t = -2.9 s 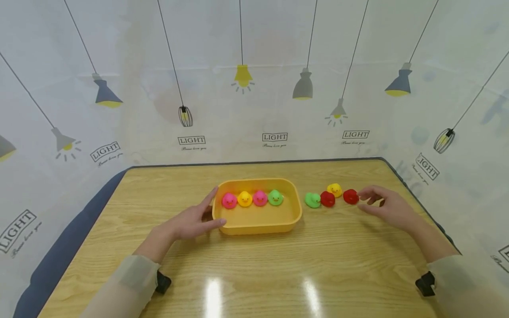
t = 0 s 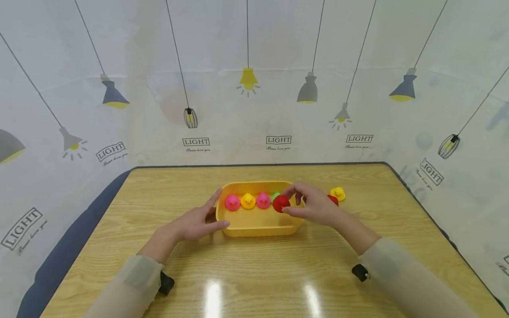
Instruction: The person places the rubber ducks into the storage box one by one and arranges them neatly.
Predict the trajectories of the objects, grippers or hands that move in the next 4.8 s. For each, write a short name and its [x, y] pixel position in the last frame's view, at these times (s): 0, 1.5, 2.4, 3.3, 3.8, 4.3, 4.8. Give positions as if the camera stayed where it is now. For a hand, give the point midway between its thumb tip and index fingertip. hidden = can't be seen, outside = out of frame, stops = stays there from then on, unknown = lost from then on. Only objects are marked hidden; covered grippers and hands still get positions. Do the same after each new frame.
red rubber duck: [281, 204] [231, 216] stops
right hand: [281, 202] [234, 214] [244, 210] [283, 212] [315, 212] [340, 208] [343, 192]

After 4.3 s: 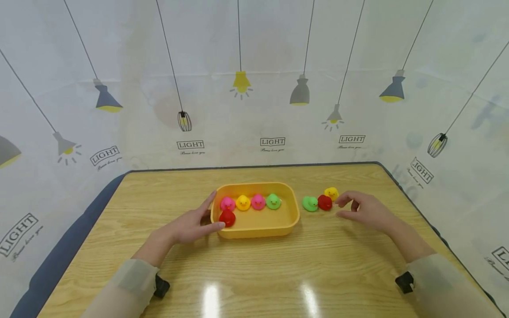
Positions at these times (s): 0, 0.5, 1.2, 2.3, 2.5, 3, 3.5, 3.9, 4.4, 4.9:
yellow rubber duck: [332, 193] [332, 193] [331, 192] [335, 190] [333, 189] [310, 196] [285, 204] [266, 208] [246, 212] [243, 216]
right hand: [333, 207] [336, 191] [329, 189] [333, 188] [331, 189] [310, 195] [287, 203] [268, 208] [248, 210] [244, 212]

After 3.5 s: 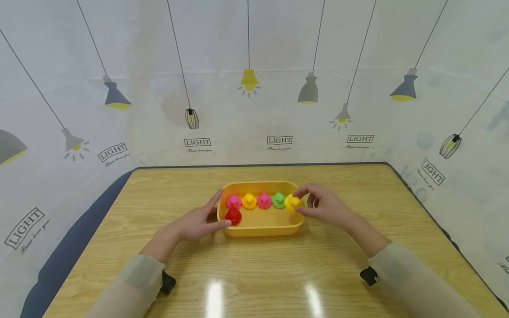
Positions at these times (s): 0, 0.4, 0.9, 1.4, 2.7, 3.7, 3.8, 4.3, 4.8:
yellow rubber duck: [293, 203] [273, 207] [253, 211] [249, 214] stops
right hand: [294, 203] [275, 207] [255, 209] [251, 211] [252, 212] [252, 207] [253, 205] [281, 196] [320, 193]

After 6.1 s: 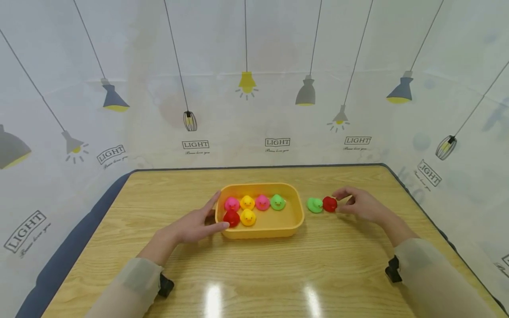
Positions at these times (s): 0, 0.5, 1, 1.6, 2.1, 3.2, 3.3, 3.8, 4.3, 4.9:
red rubber duck: [330, 204] [330, 204] [335, 197] [320, 195] [296, 199] [263, 207] [262, 208] [264, 215] stops
right hand: [331, 200] [329, 201] [335, 197] [320, 195] [298, 199] [266, 206] [265, 206] [266, 211] stops

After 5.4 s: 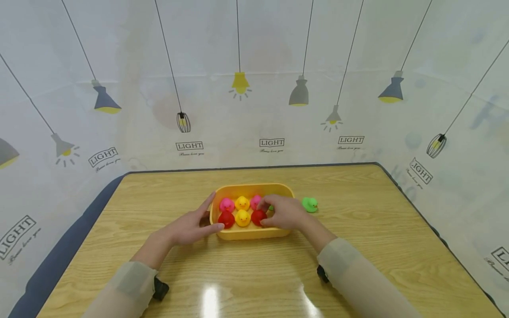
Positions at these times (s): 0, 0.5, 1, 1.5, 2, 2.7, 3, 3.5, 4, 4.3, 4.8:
green rubber duck: [310, 205] [310, 205] [310, 205] [310, 205] [310, 205] [310, 205] [309, 205] [309, 205] [311, 200] [306, 196] [291, 199]
right hand: [260, 214] [260, 214] [272, 198] [309, 196] [328, 201] [318, 201] [312, 202] [310, 201] [313, 198] [309, 195] [294, 197]

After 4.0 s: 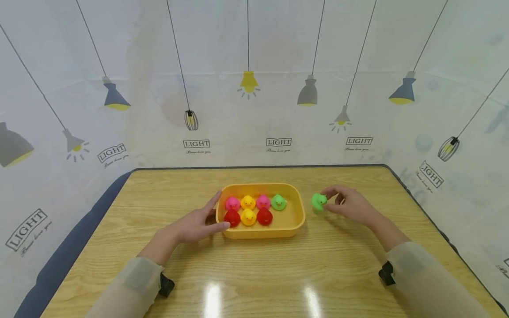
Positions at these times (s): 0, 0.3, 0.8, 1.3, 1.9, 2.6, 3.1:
green rubber duck: [319, 201] [314, 197] [299, 199] [284, 208] [281, 216] stops
right hand: [319, 199] [316, 196] [301, 198] [286, 205] [283, 213] stops

